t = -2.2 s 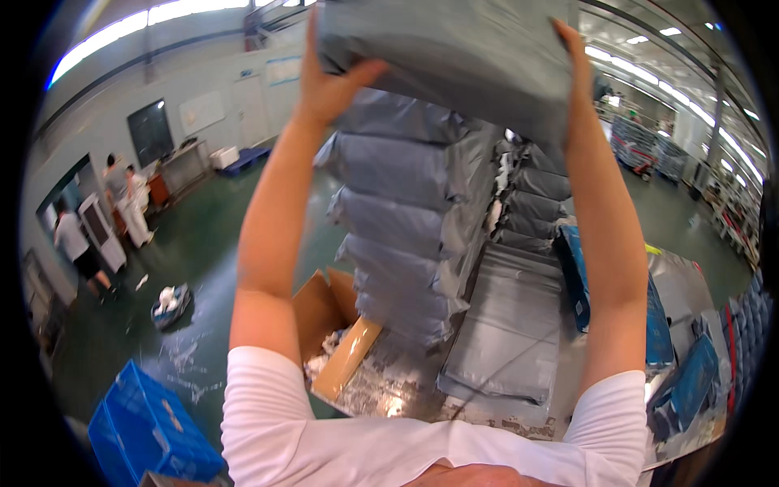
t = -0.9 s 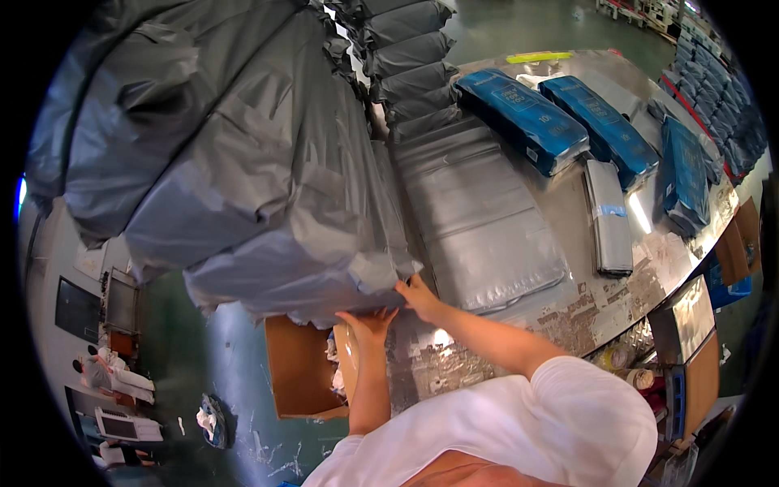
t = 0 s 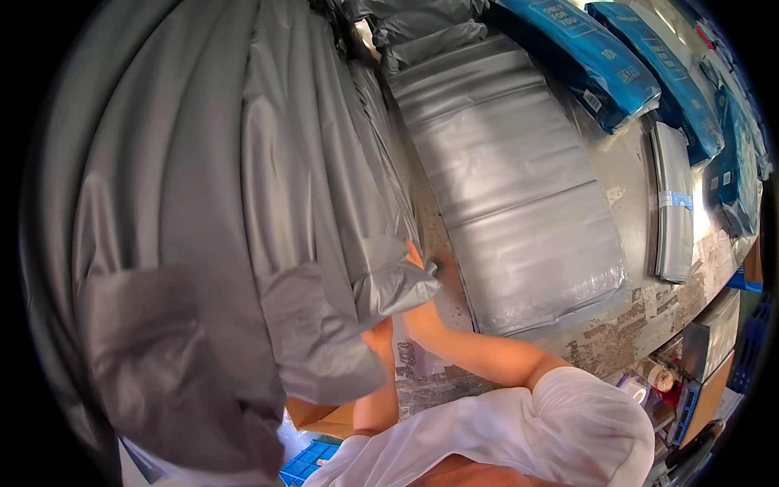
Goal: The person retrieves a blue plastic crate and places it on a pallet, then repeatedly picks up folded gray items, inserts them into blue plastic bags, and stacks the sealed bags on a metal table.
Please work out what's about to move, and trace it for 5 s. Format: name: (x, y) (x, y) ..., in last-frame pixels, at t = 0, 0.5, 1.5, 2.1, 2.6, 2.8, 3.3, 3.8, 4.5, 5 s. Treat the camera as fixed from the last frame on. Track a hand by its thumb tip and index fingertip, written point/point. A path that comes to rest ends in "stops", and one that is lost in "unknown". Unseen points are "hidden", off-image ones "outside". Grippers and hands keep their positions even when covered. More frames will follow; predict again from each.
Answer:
stack of sealed gray parcels: (219, 231) (194, 183) (230, 178) stops
bundle of folded gray bags with blue tape: (673, 202) (673, 202) (704, 221) (691, 295) stops
blue Manhua tissue pack: (578, 55) (578, 55) (578, 55) (578, 55) (587, 53) (593, 56) (647, 62) (570, 218) (648, 432) (572, 291)
left hand: (336, 302)/(354, 276) (313, 296)/(339, 251) (529, 299)/(523, 271) (523, 306)/(516, 279) (582, 205)/(577, 195) (603, 139)/(595, 135) (610, 98)/(620, 107) (544, 357)/(542, 361) (519, 287)/(517, 283) (516, 321)/(498, 299)
right hand: (387, 285)/(397, 242) (378, 253)/(379, 234) (663, 234)/(692, 213) (653, 136)/(660, 121) (639, 115)/(638, 116) (643, 118)/(639, 119) (680, 110)/(673, 114) (615, 336)/(617, 336) (714, 278)/(699, 291) (624, 266)/(613, 254)

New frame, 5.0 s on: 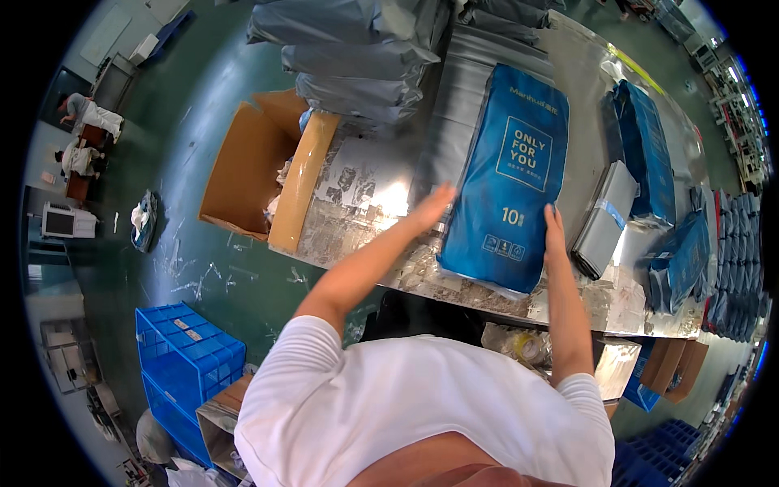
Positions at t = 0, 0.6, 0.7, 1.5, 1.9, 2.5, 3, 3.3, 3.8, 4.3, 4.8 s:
blue Manhua tissue pack: (509, 180) (470, 278) (472, 275) (471, 276) (438, 332) (438, 332) (438, 332) hidden hidden hidden hidden
gray plastic mailer bag: (456, 122) (481, 129) (473, 118) (511, 107) (510, 154) (483, 221) (482, 228) (476, 260) (497, 189) (501, 179) (489, 214)
left hand: (453, 195)/(446, 179) (409, 225)/(414, 218) (428, 198)/(433, 190) (464, 155)/(467, 151) (444, 191)/(438, 187) (394, 297)/(385, 295) (391, 297)/(383, 297) (379, 349)/(379, 343) (403, 279)/(390, 285) (409, 279)/(399, 286) (395, 289)/(398, 293)
right hand: (552, 209)/(546, 204) (549, 251)/(551, 245) (563, 225)/(567, 216) (564, 196)/(568, 185) (537, 225)/(541, 222) (489, 320)/(493, 315) (485, 326)/(488, 324) (463, 355)/(464, 341) (474, 341)/(482, 357) (471, 262)/(481, 251) (419, 284)/(417, 283)

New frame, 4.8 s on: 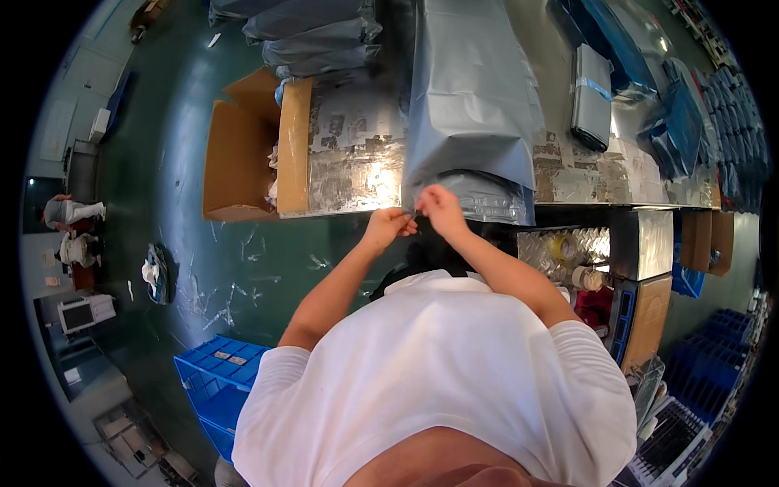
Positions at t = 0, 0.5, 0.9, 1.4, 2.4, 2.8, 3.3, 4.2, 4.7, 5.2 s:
bundle of folded gray bags with blue tape: (593, 96) (593, 96) (593, 96) (593, 96) (593, 96) (593, 96) (593, 96) (594, 91) (569, 59) (556, 47)
blue Manhua tissue pack: (611, 46) (611, 46) (611, 46) (611, 46) (611, 46) (611, 46) (611, 46) (601, 47) (608, 52) (614, 98)
gray plastic mailer bag: (469, 110) (472, 105) (468, 118) (478, 76) (475, 59) (542, 8) outside stops
left hand: (407, 215)/(411, 219) (409, 211)/(414, 216) (372, 212)/(378, 199) (397, 147)/(402, 147) (427, 85)/(431, 93) (505, 25)/(486, 16) outside (598, 139)/(612, 128) (573, 100)/(584, 87) (581, 79)/(580, 88)
right hand: (428, 199)/(426, 199) (469, 203)/(465, 203) (551, 270)/(549, 256) (541, 160)/(543, 161) (523, 99)/(513, 108) (586, 57)/(577, 51) outside (653, 104)/(648, 104) (629, 116)/(626, 119) (642, 155)/(638, 153)

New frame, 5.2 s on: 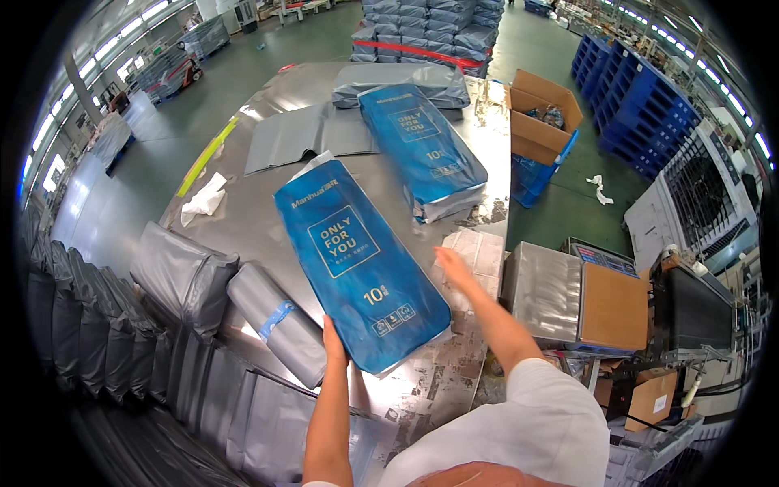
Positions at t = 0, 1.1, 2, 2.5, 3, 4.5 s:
blue Manhua tissue pack: (359, 262) (284, 452) (380, 480) (380, 480) (380, 480) hidden
gray plastic mailer bag: (268, 420) (268, 420) (242, 432) (240, 423) (259, 448) (303, 455)
left hand: (327, 317)/(338, 311) outside/(261, 477) (295, 485)/(291, 479) (286, 477)/(288, 474) outside outside
right hand: (438, 256)/(433, 253) (336, 436)/(308, 413) (318, 398)/(308, 394) (294, 391)/(296, 384) (311, 415)/(301, 410) (370, 474)/(362, 467)

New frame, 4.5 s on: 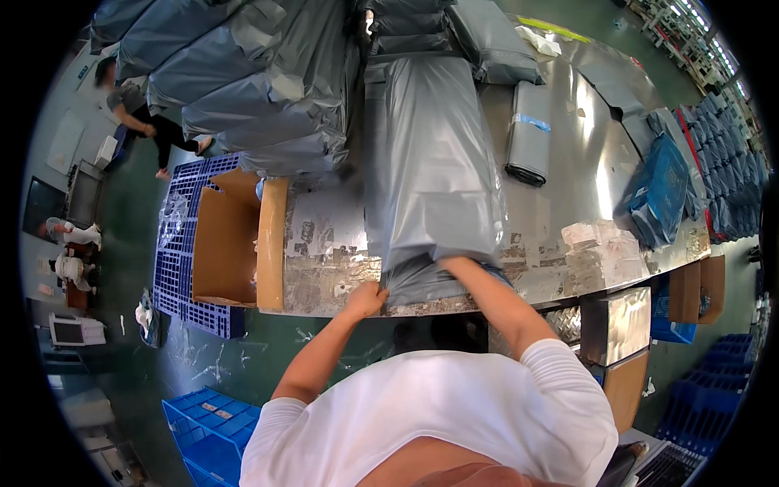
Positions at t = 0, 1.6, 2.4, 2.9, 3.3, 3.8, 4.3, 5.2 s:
blue Manhua tissue pack: (657, 191) (657, 191) (657, 191) (657, 191) (657, 191) (657, 191) (654, 187) (623, 201)
gray plastic mailer bag: (438, 177) (437, 189) (440, 165) (465, 154) (533, 42) (507, 58) (501, 34) (501, 34)
left hand: (387, 290)/(378, 293) (376, 263)/(386, 258) (381, 229)/(376, 230) (399, 205)/(401, 193) (480, 66)/(468, 55) (467, 25)/(453, 35) (451, 191)/(453, 177) (570, 178)/(571, 170)
right hand: (430, 248)/(433, 239) (508, 266)/(502, 260) (491, 226)/(492, 223) (513, 216)/(506, 201) (576, 92)/(573, 86) (539, 35)/(529, 39) (633, 221)/(640, 226) (591, 243)/(589, 246)

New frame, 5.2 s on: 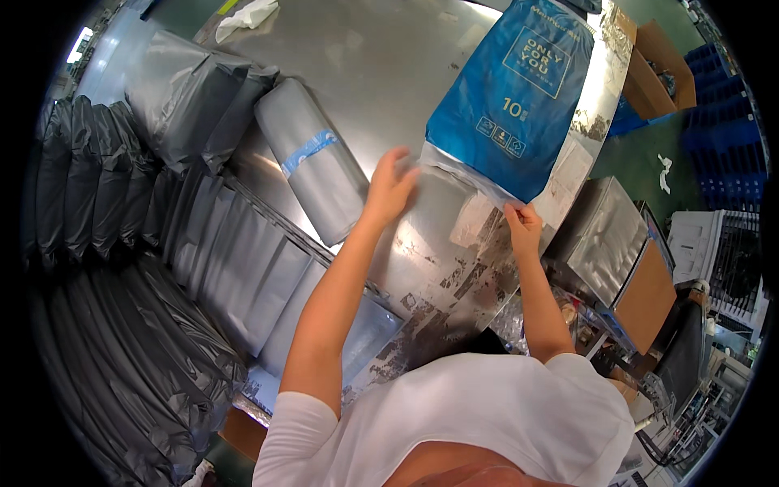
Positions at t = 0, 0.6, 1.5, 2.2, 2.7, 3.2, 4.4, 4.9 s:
blue Manhua tissue pack: (511, 100) (524, 153) (335, 323) (375, 397) (381, 404) stops
gray plastic mailer bag: (268, 286) (268, 286) (268, 286) (268, 286) (256, 248) (264, 235) (268, 237) (331, 293)
left hand: (415, 169)/(408, 153) (434, 166)/(436, 174) (362, 419)/(363, 419) (373, 427)/(377, 408) (312, 386)/(307, 379) (287, 362)/(284, 358) (298, 367)/(300, 364) (375, 412)/(372, 411)
right hand: (507, 206)/(507, 210) (615, 190)/(589, 173) (375, 315)/(379, 278) (422, 381)/(415, 364) (373, 311)/(363, 305) (334, 287)/(337, 273) (360, 296)/(361, 289) (441, 364)/(442, 358)

